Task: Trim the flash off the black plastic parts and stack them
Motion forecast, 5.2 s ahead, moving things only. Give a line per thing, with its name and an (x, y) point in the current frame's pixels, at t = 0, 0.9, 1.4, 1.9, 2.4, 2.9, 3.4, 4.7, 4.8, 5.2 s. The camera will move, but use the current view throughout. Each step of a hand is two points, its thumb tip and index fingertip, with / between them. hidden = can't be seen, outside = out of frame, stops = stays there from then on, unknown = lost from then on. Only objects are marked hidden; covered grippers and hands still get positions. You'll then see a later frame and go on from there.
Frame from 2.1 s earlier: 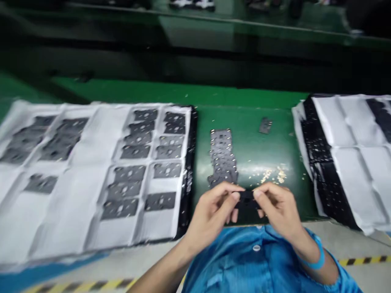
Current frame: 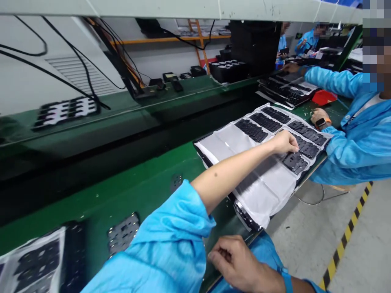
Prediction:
black plastic plate with yellow dot: (177, 182) (177, 182) (175, 186) (162, 241) (138, 274) (143, 280) (147, 281) stops
left hand: (295, 151)/(296, 151) (181, 134)/(185, 135) (182, 192)/(176, 178) (156, 247)/(161, 259) (142, 284)/(140, 291) (146, 291)/outside (151, 291)/outside (143, 290)/outside (143, 292)/outside (140, 288)/outside
right hand: (207, 257)/(215, 268) (217, 255)/(229, 273) (217, 258)/(226, 276) (186, 232)/(183, 237) (161, 259)/(168, 259) (166, 258)/(164, 263) (168, 257)/(168, 266) (172, 264)/(161, 271) (172, 264)/(163, 272) (173, 263)/(166, 271)

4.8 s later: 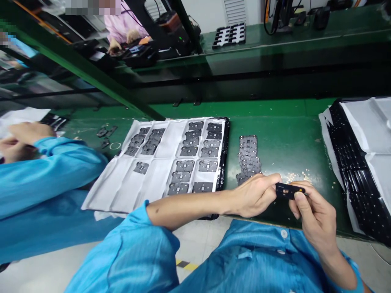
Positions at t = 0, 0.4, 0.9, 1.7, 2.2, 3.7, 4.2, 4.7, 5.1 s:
black plastic plate with yellow dot: (289, 192) (290, 192) (288, 191) (291, 187) (290, 190) (289, 192) (288, 198) (289, 192) (309, 189)
left hand: (276, 191)/(273, 195) (279, 188)/(273, 197) (276, 196)/(277, 198) (282, 184)/(279, 195) (281, 180)/(279, 193) (284, 189)/(277, 201) (280, 198)/(279, 206) (292, 195)/(280, 197) (313, 179)/(307, 185)
right hand: (297, 192)/(286, 190) (297, 192)/(288, 191) (298, 192)/(289, 193) (300, 191)/(291, 190) (297, 194)/(289, 192) (298, 188)/(289, 187) (295, 190)/(288, 191) (296, 193)/(289, 189) (288, 198)/(289, 195)

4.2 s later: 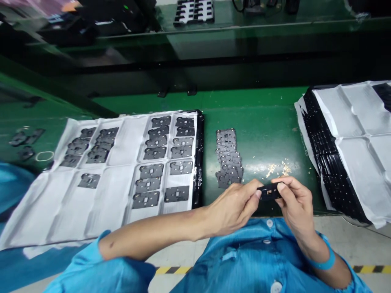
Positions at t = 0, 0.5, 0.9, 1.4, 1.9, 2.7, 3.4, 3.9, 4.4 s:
black plastic plate with yellow dot: (269, 192) (269, 186) (286, 179) outside hidden hidden hidden hidden hidden
bunch of black plastic plates: (230, 172) (230, 172) hidden hidden hidden (232, 171) (226, 174) (268, 185) (299, 182)
left hand: (261, 194)/(261, 202) (273, 189)/(261, 192) (292, 170)/(287, 177) outside outside (221, 177)/(220, 160) (224, 176)/(221, 175) (274, 161)/(276, 163) (300, 167)/(296, 166)
right hand: (276, 182)/(269, 184) (276, 185)/(271, 182) (270, 191)/(271, 187) (293, 199)/(283, 195) (299, 201)/(289, 195) (256, 186)/(248, 185) (228, 179)/(227, 177) (285, 175)/(254, 176) (300, 178)/(278, 180)

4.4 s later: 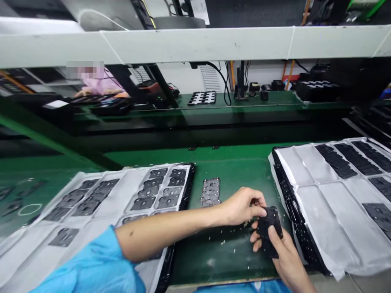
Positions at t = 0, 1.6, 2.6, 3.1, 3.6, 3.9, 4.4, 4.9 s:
bunch of black plastic plates: (269, 230) (307, 238) hidden hidden (372, 248) (373, 256) (389, 243) (380, 216)
left hand: (269, 214)/(266, 213) (336, 228)/(306, 215) unknown
right hand: (270, 225)/(256, 229) (321, 229)/(291, 231) unknown

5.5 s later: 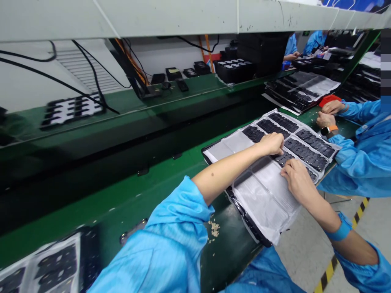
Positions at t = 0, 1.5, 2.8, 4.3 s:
black plastic plate: hidden hidden (174, 225) (291, 164)
left hand: (281, 155)/(281, 151) (160, 219)/(165, 206) (165, 229)/(160, 237) (278, 168)/(290, 166)
right hand: (283, 171)/(281, 176) (210, 253)/(200, 258) (180, 234)/(177, 241) (222, 253)/(215, 255)

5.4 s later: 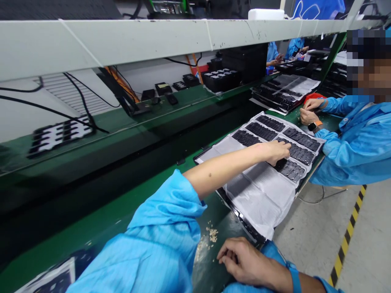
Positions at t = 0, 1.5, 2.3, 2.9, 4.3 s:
black plastic plate: hidden hidden hidden (133, 192) (215, 222)
left hand: (273, 164)/(284, 162) (182, 136)/(180, 138) (199, 154)/(203, 150) (118, 187)/(127, 193) (188, 283)/(163, 275)
right hand: (223, 263)/(216, 265) (225, 255)/(226, 258) (210, 236)/(198, 239) (205, 248)/(204, 245) (209, 225)/(217, 215)

